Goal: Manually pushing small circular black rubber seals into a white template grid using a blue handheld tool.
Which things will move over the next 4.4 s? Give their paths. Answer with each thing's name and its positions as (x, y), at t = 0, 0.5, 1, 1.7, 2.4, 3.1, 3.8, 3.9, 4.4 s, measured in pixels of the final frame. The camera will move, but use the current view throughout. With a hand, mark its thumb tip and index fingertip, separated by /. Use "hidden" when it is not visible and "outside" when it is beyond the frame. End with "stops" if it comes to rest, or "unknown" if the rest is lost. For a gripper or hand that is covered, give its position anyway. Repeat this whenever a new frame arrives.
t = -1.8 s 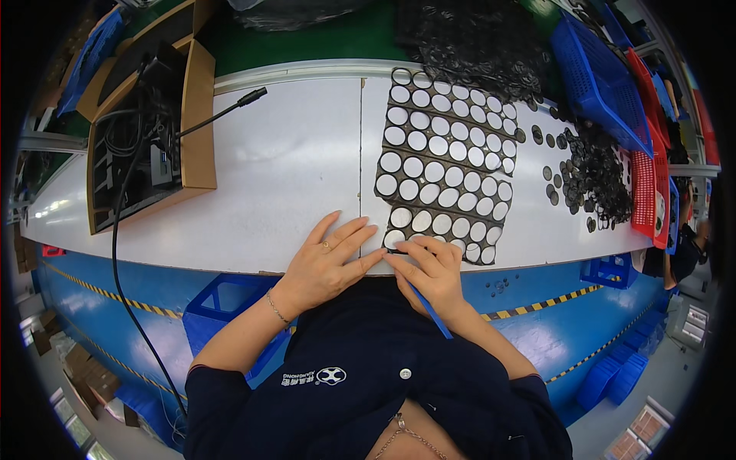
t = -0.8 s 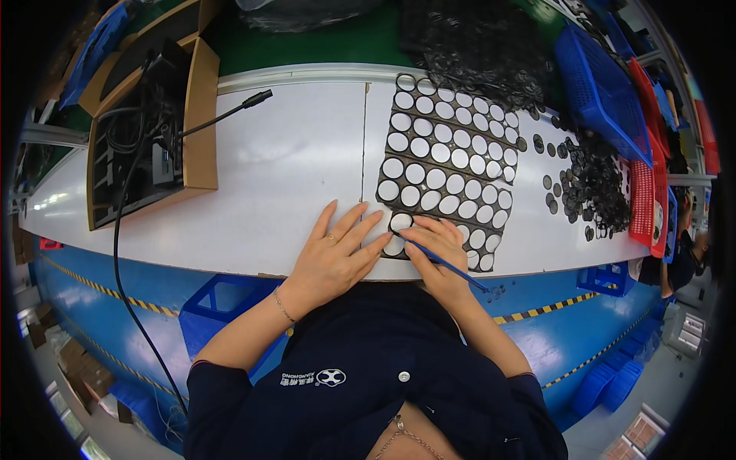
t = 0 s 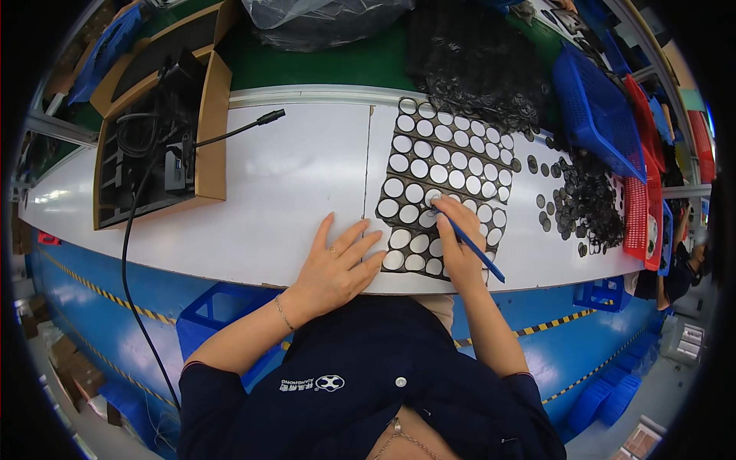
blue tweezers: (469, 244) (452, 244) (461, 223) (457, 224) (464, 194) (457, 203) (465, 173) (465, 174) (444, 196)
left hand: (370, 270)/(385, 250) (385, 256)/(395, 229) (385, 256)/(394, 230) (397, 241)/(402, 210) (404, 217)/(409, 186) (404, 218)/(407, 188) (404, 195)/(410, 167) stops
right hand: (439, 218)/(437, 203) (414, 233)/(410, 222) (439, 198)/(438, 182) (419, 213)/(415, 201) (426, 184)/(422, 173) (422, 188)/(418, 176) (427, 162)/(423, 155) (427, 164)/(422, 156) (421, 168)/(418, 155)

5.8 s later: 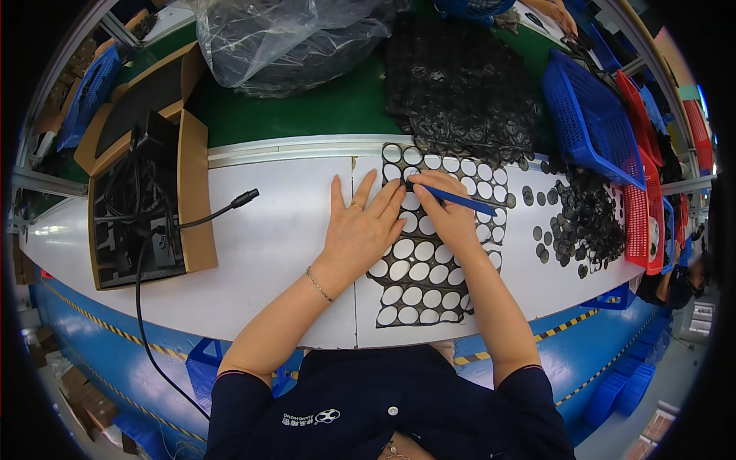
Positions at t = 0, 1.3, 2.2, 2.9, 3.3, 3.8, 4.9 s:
blue tweezers: (453, 198) (458, 175) (445, 190) (459, 180) (429, 211) (570, 137) (625, 139)
left hand: (399, 220)/(399, 189) (402, 195)/(401, 170) (405, 198)/(404, 171) (406, 197)/(405, 170) (406, 197)/(404, 171) (403, 196)/(402, 173) (375, 180)/(380, 161)
right hand: (417, 188)/(414, 179) (421, 167)/(416, 159) (417, 173)/(414, 160) (422, 170)/(418, 161) (415, 175)/(413, 158) (559, 115)/(547, 105) (606, 122)/(599, 132)

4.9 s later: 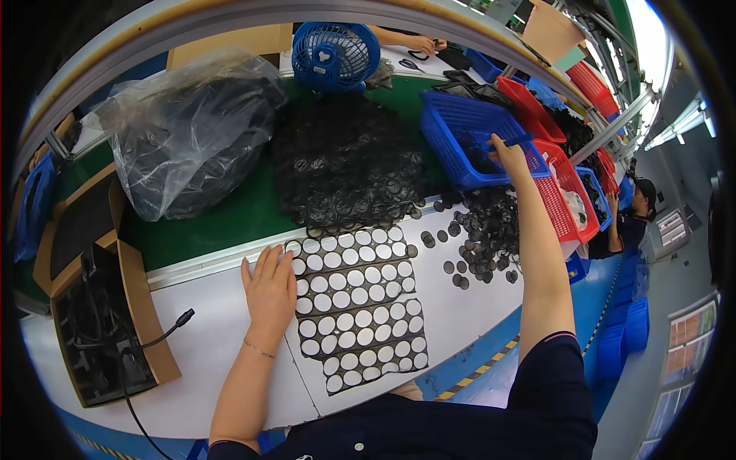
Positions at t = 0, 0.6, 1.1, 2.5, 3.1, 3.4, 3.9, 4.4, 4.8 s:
blue tweezers: (512, 141) (519, 149) (428, 215) (348, 270) (343, 271) (345, 269) (344, 272) (356, 246) (375, 226)
left hand: (288, 272)/(287, 255) (284, 272)/(284, 255) (286, 272)/(285, 257) (292, 283)/(279, 260) (298, 301)/(292, 277) (298, 302)/(293, 277) (299, 302)/(292, 277) (295, 301)/(288, 276) (292, 299)/(285, 272)
right hand: (489, 135)/(486, 147) (501, 136)/(494, 143) (389, 206)/(383, 200) (311, 268)/(306, 262) (307, 271)/(304, 265) (309, 270)/(305, 264) (309, 271)/(305, 264) (316, 237)/(313, 226) (340, 207)/(336, 201)

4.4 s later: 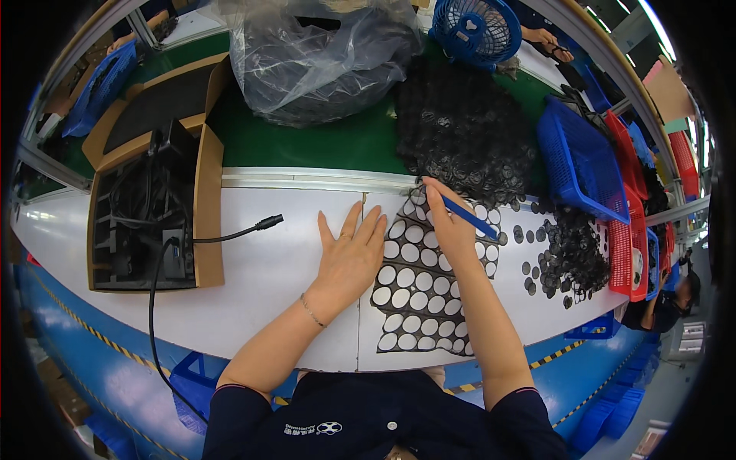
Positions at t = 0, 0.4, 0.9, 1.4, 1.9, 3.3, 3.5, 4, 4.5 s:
blue tweezers: (462, 213) (486, 201) (437, 253) (426, 259) (466, 255) (432, 300) (431, 298) (412, 316) (433, 316)
left hand: (377, 245)/(381, 217) (375, 243)/(379, 213) (377, 251)/(376, 231) (375, 267)/(377, 237) (376, 267)/(376, 236) (366, 305)/(371, 275) (367, 312)/(373, 285) (367, 312)/(373, 285) (360, 316)/(369, 293)
right hand: (428, 190)/(426, 178) (461, 170)/(455, 163) (402, 240)/(397, 233) (393, 244)/(392, 234) (434, 226)/(434, 214) (395, 285)/(389, 274) (394, 289)/(388, 277) (387, 293)/(383, 279) (400, 299)/(393, 288)

